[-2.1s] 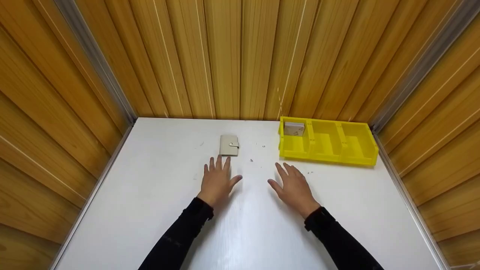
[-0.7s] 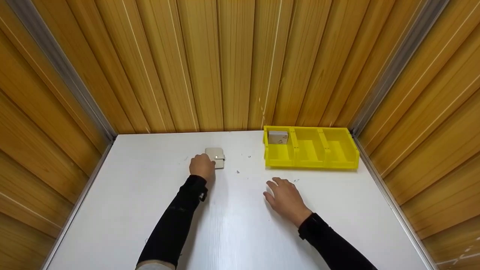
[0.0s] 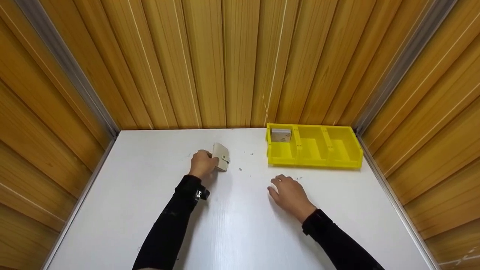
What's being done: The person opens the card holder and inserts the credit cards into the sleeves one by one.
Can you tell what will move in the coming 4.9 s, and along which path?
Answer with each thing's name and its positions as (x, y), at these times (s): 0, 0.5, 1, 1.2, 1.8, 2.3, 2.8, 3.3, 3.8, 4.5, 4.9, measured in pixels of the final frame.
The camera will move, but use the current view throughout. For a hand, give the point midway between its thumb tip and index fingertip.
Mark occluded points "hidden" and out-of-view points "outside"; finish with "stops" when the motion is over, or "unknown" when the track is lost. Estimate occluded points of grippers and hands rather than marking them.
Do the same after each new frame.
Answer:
beige snap card holder: (221, 157) (231, 160) (244, 169) (247, 173) (249, 183) (247, 183) (246, 184) (246, 183) (248, 185) (248, 189) (247, 192)
left hand: (219, 162) (228, 165) (241, 177) (245, 182) (249, 194) (245, 193) (243, 193) (242, 191) (244, 192) (246, 194) (247, 195)
right hand: (275, 188) (271, 183) (258, 183) (257, 182) (259, 191) (266, 191) (271, 187) (266, 179) (262, 182) (260, 187) (258, 189)

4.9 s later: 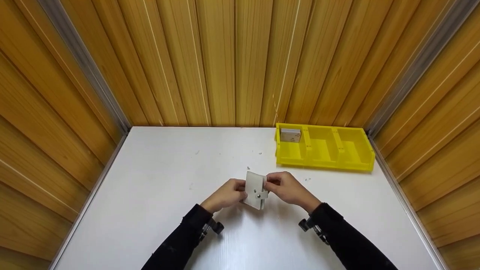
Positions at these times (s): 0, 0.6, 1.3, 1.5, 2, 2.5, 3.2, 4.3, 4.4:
left hand: (255, 194) (255, 195) (256, 197) (255, 197) (254, 198) (255, 194) (246, 183) (246, 191) (246, 191)

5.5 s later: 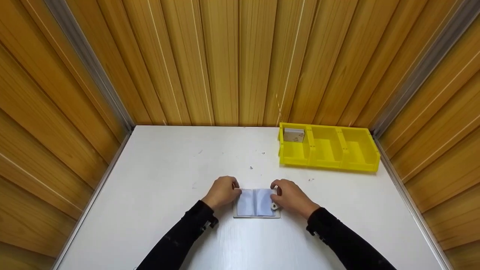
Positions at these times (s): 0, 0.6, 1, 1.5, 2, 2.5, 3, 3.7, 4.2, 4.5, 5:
left hand: (243, 193) (243, 193) (243, 194) (242, 194) (243, 193) (241, 194) (239, 207) stops
right hand: (276, 196) (274, 191) (273, 194) (273, 195) (272, 196) (271, 193) (264, 191) (250, 195) (250, 197) (251, 195) (271, 179)

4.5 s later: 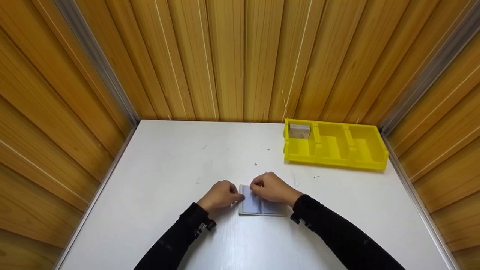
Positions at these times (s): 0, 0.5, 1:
right hand: (255, 192) (276, 176) (300, 149)

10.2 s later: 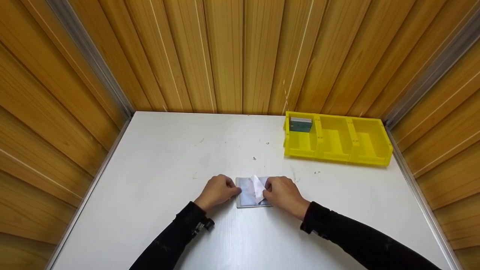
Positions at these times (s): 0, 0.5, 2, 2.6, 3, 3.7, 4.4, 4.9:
pale pink patterned credit card: (257, 189) (252, 190) (249, 191) stops
right hand: (270, 195) (267, 196) (263, 199) (261, 199) (260, 199) (265, 190) (277, 181) (276, 184)

